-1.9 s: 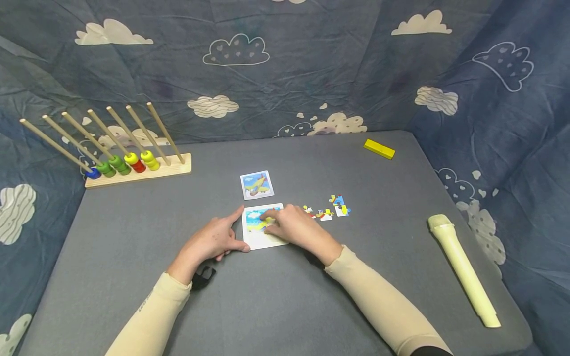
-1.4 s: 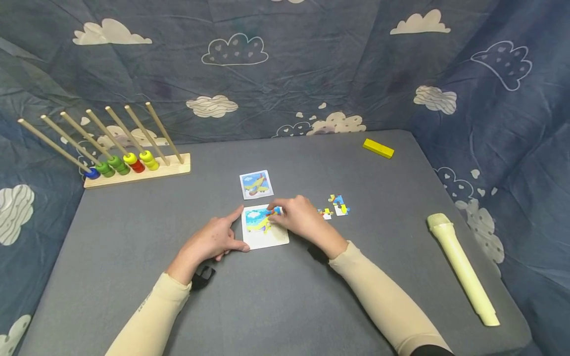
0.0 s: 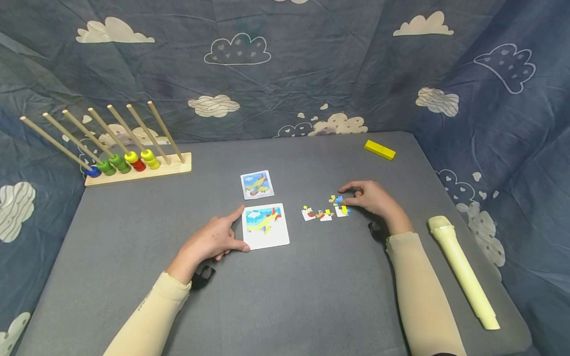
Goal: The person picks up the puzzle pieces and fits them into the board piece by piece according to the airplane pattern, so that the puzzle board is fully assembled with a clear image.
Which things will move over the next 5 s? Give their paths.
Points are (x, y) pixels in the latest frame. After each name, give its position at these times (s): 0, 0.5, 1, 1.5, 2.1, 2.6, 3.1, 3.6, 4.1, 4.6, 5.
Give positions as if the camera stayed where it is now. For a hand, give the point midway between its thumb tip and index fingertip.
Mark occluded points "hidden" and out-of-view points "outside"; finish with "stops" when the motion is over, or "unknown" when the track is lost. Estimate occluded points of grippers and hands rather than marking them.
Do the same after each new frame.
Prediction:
blue and yellow puzzle piece: (338, 200) (337, 198) (337, 199) (338, 197) (335, 198) (319, 200) (282, 219) (277, 223) stops
right hand: (349, 197) (348, 198) (348, 199) (349, 200) (348, 195) (333, 197) (297, 214) (287, 217) (289, 221) stops

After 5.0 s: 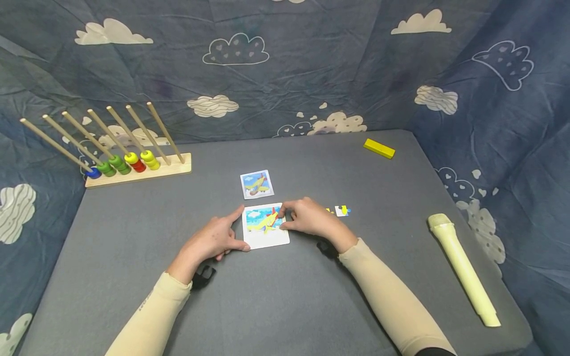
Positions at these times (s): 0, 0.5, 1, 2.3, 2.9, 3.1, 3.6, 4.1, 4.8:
right hand: (288, 223) (282, 225) (282, 224) (296, 208) (315, 209) (317, 211) stops

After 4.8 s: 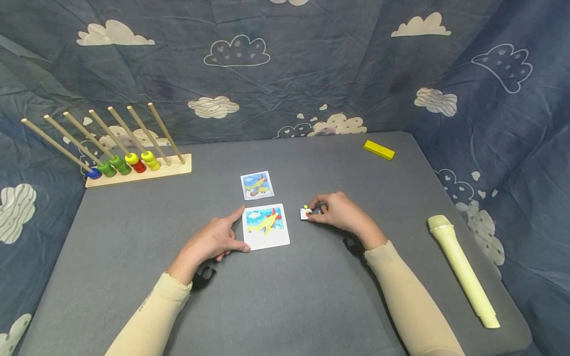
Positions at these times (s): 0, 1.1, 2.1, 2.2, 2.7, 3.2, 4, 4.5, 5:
white and red corner puzzle piece: (305, 213) (255, 235) stops
right hand: (316, 215) (268, 237) (265, 237) (265, 237) (263, 238) (263, 238) (332, 196) (334, 212) (335, 214)

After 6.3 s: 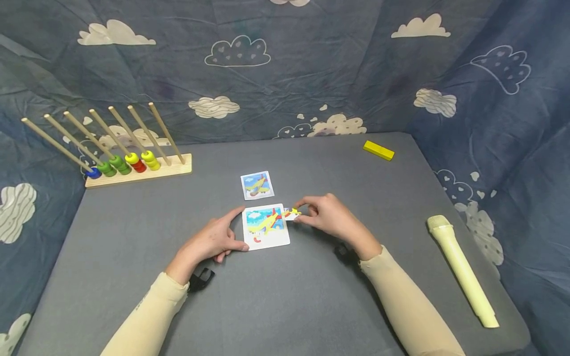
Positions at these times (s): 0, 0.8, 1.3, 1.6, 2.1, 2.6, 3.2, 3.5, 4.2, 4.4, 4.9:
white, red and yellow edge puzzle piece: (291, 215) (269, 236) stops
right hand: (303, 215) (279, 236) (278, 237) (276, 238) (276, 239) (275, 239) (279, 229) (316, 199) (353, 209) stops

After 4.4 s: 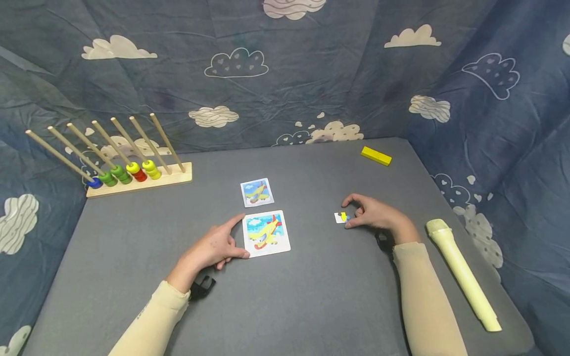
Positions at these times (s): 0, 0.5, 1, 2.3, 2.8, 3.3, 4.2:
white, yellow and blue corner puzzle piece: (341, 218) (341, 216) (339, 214) (285, 239) (283, 239) stops
right hand: (352, 216) (351, 216) (350, 216) (293, 239) (291, 240) (291, 240) (291, 235)

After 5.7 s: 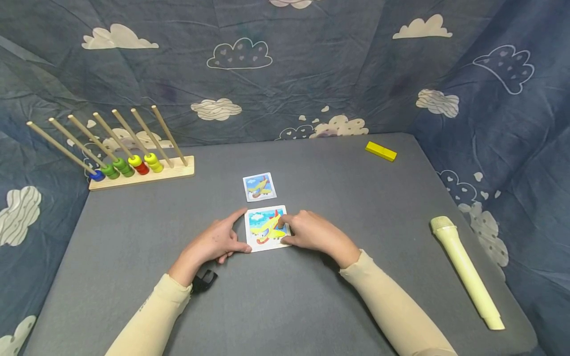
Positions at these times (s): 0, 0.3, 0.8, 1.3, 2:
right hand: (289, 236) (290, 235) (289, 235) (291, 234) (294, 222)

